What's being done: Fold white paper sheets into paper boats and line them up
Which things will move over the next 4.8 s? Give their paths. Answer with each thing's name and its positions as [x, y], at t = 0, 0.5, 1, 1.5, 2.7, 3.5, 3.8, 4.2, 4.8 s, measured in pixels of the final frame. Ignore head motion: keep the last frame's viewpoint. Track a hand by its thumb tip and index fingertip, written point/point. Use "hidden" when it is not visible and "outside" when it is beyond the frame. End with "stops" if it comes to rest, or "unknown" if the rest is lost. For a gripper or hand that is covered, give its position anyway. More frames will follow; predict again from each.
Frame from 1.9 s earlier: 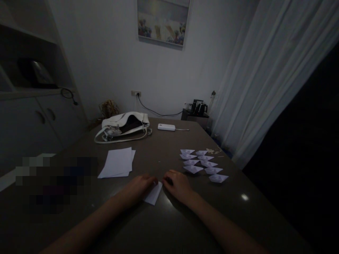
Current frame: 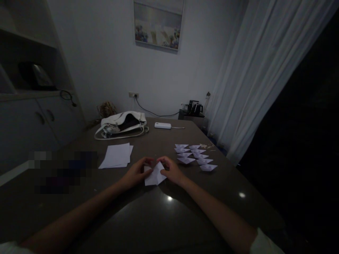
left hand: [152, 170]/[153, 163] [153, 177]/[152, 170] [151, 175]/[151, 172] [152, 178]/[156, 178] [152, 181]/[156, 181] [152, 181]/[157, 181] [152, 181]/[157, 181] [152, 177]/[156, 177] [151, 178]/[155, 172]
right hand: [162, 172]/[157, 162] [165, 172]/[160, 169] [159, 175]/[157, 172] [159, 175]/[158, 172] [160, 176]/[157, 169] [158, 174]/[157, 172] [156, 178]/[157, 173] stops

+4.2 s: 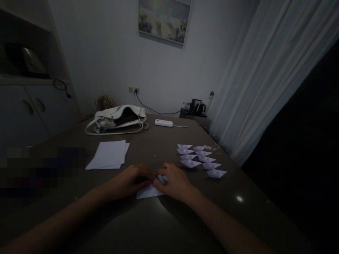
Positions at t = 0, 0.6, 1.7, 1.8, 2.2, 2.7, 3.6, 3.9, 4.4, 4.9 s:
left hand: [150, 183]/[155, 184] [148, 183]/[154, 177] [140, 185]/[140, 182] [138, 186]/[138, 184] [145, 180]/[150, 181] [148, 185]/[154, 181] [152, 185]/[154, 188] stops
right hand: [154, 184]/[155, 177] [155, 185]/[155, 176] [155, 185]/[155, 177] [155, 185]/[155, 177] [155, 185]/[155, 176] [161, 176]/[168, 172] [158, 178]/[158, 174] [158, 179]/[158, 174] [158, 178]/[155, 174] [159, 179]/[158, 173]

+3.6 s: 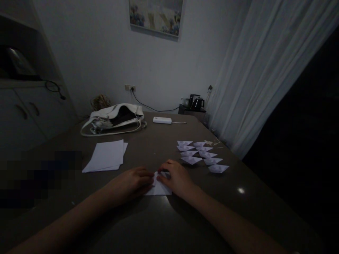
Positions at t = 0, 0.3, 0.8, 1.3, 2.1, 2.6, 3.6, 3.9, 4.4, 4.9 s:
right hand: [159, 177]/[159, 173] [159, 177]/[158, 173] [159, 177]/[156, 173] [159, 177]/[159, 172] [161, 181]/[159, 180] [159, 189]/[156, 184] [158, 191]/[155, 185] [159, 183]/[156, 183] [161, 177]/[157, 175] [161, 175]/[158, 176]

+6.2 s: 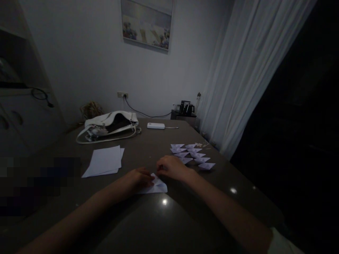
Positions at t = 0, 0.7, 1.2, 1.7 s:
right hand: [158, 174]/[158, 172] [156, 178]/[158, 174] [163, 185]/[167, 179] [157, 173]/[156, 173]

